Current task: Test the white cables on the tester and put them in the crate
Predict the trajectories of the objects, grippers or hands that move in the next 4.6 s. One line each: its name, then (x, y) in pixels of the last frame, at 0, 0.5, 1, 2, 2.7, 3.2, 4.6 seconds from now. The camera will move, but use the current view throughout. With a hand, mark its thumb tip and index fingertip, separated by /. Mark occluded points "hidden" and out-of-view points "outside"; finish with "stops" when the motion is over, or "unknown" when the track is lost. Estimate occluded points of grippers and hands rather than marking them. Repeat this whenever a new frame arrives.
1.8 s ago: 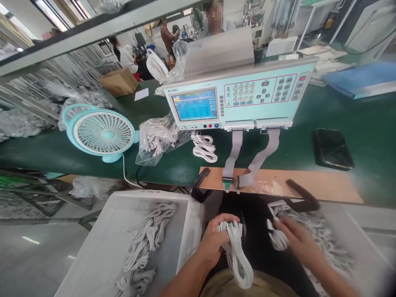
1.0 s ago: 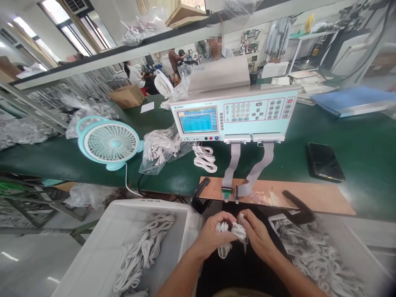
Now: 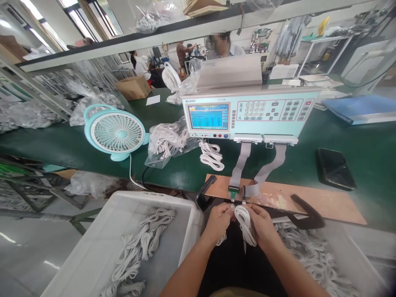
coiled white cable: (221, 239) (224, 238) (227, 236) hidden (235, 243) hidden hidden
coiled white cable: (245, 224) (242, 224) (242, 225) (240, 218) (266, 243) (256, 244) (248, 228)
left hand: (235, 207)/(234, 219) (233, 205)/(230, 217) (233, 205)/(231, 216) (236, 198)/(231, 211) (234, 208)/(238, 215) (247, 220)/(246, 229) (242, 214)/(239, 219)
right hand: (244, 204)/(241, 210) (242, 206)/(239, 207) (242, 207)/(239, 207) (243, 208)/(241, 208) (265, 220)/(267, 228) (263, 244)/(254, 236) (246, 209)/(246, 218)

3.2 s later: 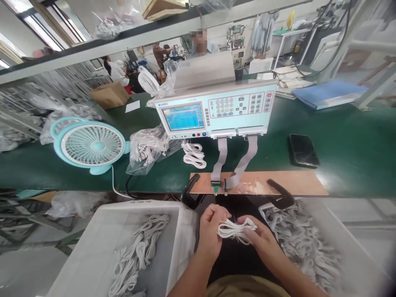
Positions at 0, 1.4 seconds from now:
coiled white cable: (235, 230) (230, 217)
left hand: (224, 210)/(225, 218) (224, 205)/(222, 210)
right hand: (242, 229)/(236, 224) (225, 200)/(228, 208)

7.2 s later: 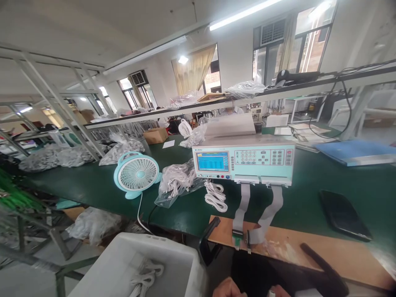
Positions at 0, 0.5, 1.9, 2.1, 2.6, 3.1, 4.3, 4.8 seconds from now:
coiled white cable: (230, 284) (212, 281) outside outside outside (231, 295) hidden hidden

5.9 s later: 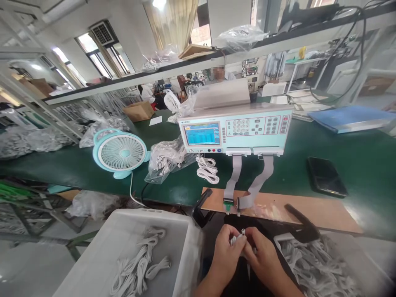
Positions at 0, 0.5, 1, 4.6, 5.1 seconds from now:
coiled white cable: (237, 242) (235, 241) (237, 238) (229, 229) (228, 277)
left hand: (243, 237)/(240, 239) (235, 224)/(232, 231) (235, 224)/(233, 227) (228, 215)/(224, 223) (233, 234)/(235, 241)
right hand: (245, 239)/(245, 240) (238, 226)/(240, 235) (239, 222)/(239, 228) (237, 219)/(235, 227) (292, 260)/(294, 257)

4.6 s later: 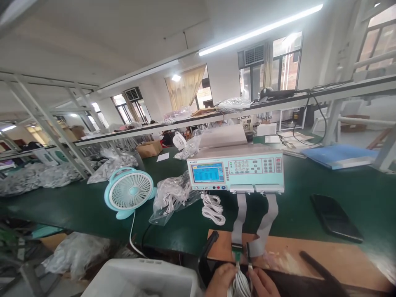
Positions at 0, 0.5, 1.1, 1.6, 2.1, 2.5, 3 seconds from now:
coiled white cable: (241, 285) outside outside outside outside outside outside
left hand: (239, 264)/(235, 277) (246, 292)/outside outside outside outside outside/(249, 287) (241, 273)/(244, 294)
right hand: (248, 269)/(248, 283) outside outside (263, 295)/outside (250, 273)/(250, 286) (250, 273)/(250, 282) (246, 266)/(248, 277)

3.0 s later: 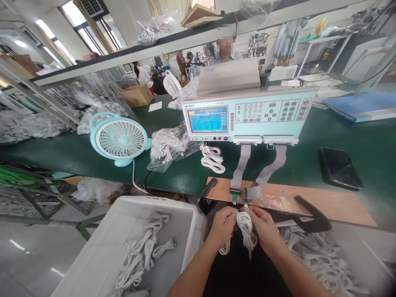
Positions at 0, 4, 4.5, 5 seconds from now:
coiled white cable: (225, 246) hidden hidden (125, 180)

